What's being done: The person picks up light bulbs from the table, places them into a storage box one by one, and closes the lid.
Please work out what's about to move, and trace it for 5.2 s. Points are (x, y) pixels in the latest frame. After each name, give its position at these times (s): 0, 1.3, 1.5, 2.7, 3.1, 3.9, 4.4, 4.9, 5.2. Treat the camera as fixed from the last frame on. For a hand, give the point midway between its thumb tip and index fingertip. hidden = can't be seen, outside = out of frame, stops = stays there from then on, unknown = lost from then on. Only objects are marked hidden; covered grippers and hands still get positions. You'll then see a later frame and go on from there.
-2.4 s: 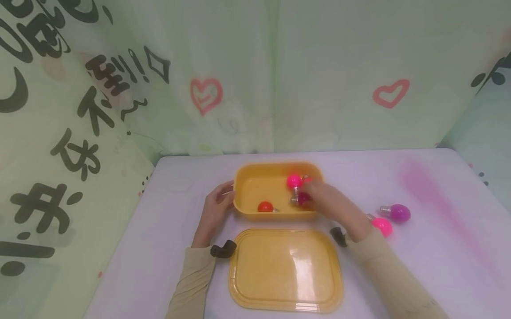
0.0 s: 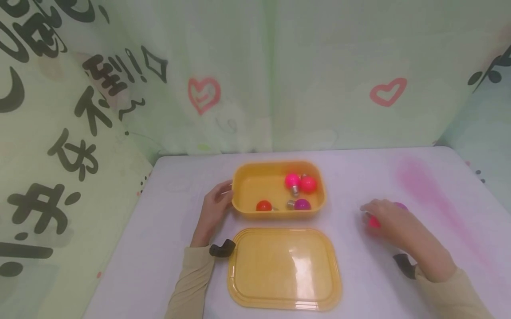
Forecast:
pink light bulb: (374, 221) (359, 208) (354, 204) (320, 188) (311, 189) (302, 191) (299, 190) stops
right hand: (371, 218) (355, 207) (348, 204) (318, 192) (310, 193) (303, 194) (300, 195) (295, 195) (295, 195)

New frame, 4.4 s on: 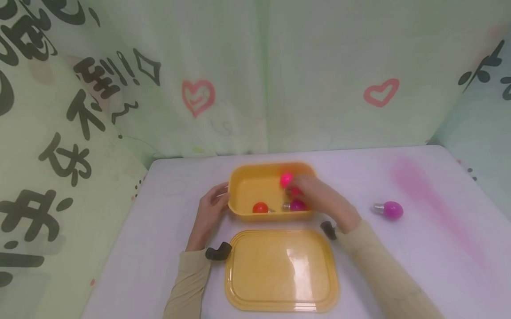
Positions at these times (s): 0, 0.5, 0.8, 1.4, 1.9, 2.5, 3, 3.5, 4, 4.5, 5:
purple light bulb: (390, 210) (390, 210) (390, 210) (390, 210) (390, 210) (390, 210) (389, 210) (387, 210) (386, 209) (382, 205) (362, 200)
right hand: (296, 196) (291, 196) (292, 196) (302, 195) (320, 193) (340, 197) (355, 200) (372, 203) (378, 206) (376, 204) (358, 199)

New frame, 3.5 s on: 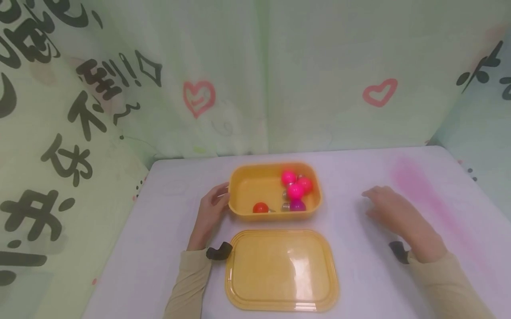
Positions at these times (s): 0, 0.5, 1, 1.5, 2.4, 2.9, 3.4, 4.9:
purple light bulb: (387, 209) (386, 209) (381, 205) (361, 200) (332, 194) (315, 193) (299, 191) (276, 197)
right hand: (372, 203) (378, 206) (376, 204) (358, 199) (329, 197) (314, 197) (296, 197) (276, 203)

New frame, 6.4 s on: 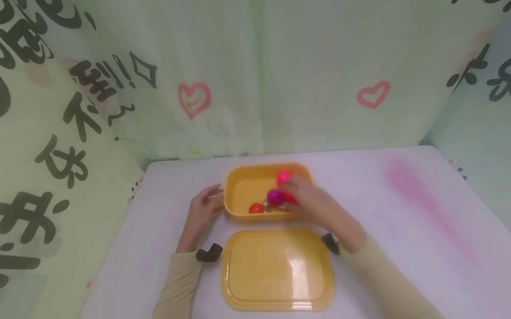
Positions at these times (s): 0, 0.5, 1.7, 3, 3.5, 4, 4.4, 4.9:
yellow box lid: (278, 269) (278, 269) (278, 269) (278, 269) (280, 268) (281, 263) (281, 258) (283, 255)
left hand: (230, 189) (221, 193) (221, 233) (233, 255) (234, 255) (235, 250) (234, 249) (235, 243)
right hand: (288, 200) (305, 202) (327, 232) (329, 250) (330, 247) (333, 243) (333, 238) (335, 236)

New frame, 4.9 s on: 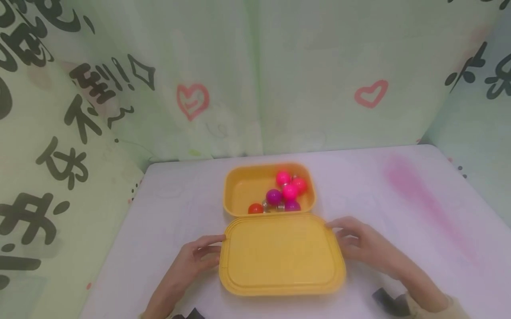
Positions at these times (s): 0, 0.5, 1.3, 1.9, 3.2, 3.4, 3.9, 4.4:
yellow box lid: (282, 254) (281, 249) (278, 235) (275, 218) (272, 200) (272, 198) (271, 192) hidden
left hand: (235, 243) (233, 240) (226, 228) (226, 217) (228, 201) (229, 197) (230, 191) unknown
right hand: (334, 235) (335, 234) (338, 224) (335, 215) (328, 196) (326, 193) (323, 184) unknown

